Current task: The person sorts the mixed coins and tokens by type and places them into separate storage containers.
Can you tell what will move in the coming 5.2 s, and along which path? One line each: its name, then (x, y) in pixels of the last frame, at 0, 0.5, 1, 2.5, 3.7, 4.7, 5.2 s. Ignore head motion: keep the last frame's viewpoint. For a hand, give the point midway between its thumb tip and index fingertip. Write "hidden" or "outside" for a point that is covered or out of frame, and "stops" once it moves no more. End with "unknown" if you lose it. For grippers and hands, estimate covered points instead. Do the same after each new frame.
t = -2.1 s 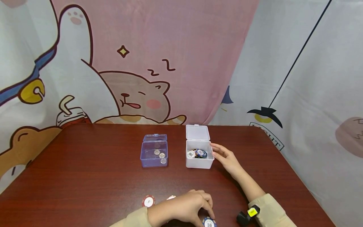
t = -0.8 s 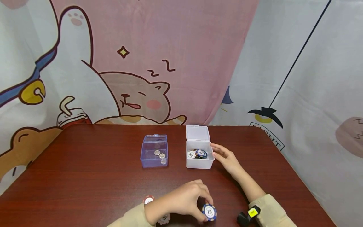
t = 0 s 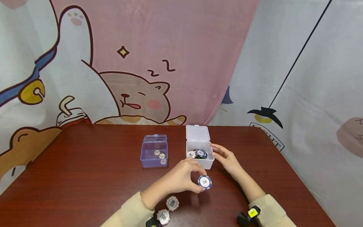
blue poker chip marked 10: (205, 182) (202, 166) (198, 152) (196, 149) (198, 153) stops
left hand: (209, 184) (206, 167) (203, 154) (201, 149) (201, 148) (192, 167) (184, 174)

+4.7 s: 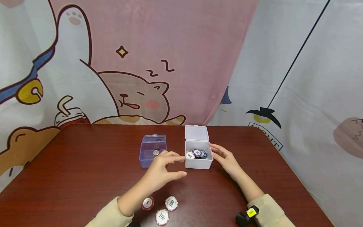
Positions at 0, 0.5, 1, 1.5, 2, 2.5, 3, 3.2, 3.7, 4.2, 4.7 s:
red poker chip marked 5: (147, 203) (147, 203) (147, 203) (147, 203) (147, 203) (148, 204) (146, 205) (146, 205) (146, 206) (151, 201) (162, 190)
left hand: (191, 167) (183, 174) (174, 183) (164, 196) (158, 204) (154, 208) (153, 209) (152, 210) (151, 209) (156, 204) (168, 192)

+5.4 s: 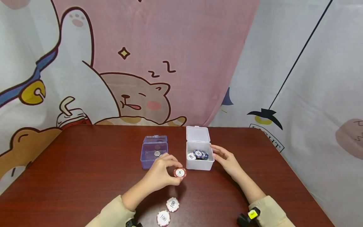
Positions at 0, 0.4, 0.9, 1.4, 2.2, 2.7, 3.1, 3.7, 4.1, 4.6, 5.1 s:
red poker chip marked 5: (180, 173) (186, 165) (191, 153) (195, 148) (193, 149) (192, 152) stops
left hand: (186, 175) (193, 167) (197, 154) (201, 150) (199, 150) (200, 147) (198, 147) (197, 160) (194, 171) (188, 183) (183, 196)

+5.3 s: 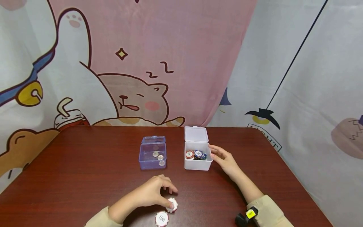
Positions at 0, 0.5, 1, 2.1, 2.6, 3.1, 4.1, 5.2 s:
white poker chip marked 100: (172, 205) (171, 205) (171, 205) (175, 198) (175, 183) (180, 167) (193, 150) (195, 149)
left hand: (180, 202) (178, 207) (178, 209) (180, 200) (182, 185) (187, 168) (200, 152) (202, 150)

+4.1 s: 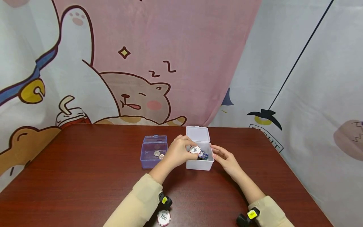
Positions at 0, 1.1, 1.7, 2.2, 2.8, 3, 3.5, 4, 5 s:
left hand: (202, 152) (203, 150) (201, 148) (201, 152) (201, 167) (200, 172) (195, 184) (187, 196) (171, 217)

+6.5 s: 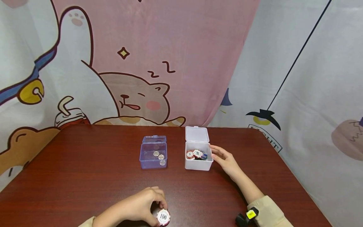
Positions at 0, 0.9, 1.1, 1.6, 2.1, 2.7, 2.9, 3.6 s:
white poker chip marked 100: (163, 217) (175, 197) (178, 190) (183, 172) (190, 155) (195, 147) (195, 146) (196, 149)
left hand: (166, 220) (178, 200) (181, 193) (186, 175) (193, 158) (199, 149) stops

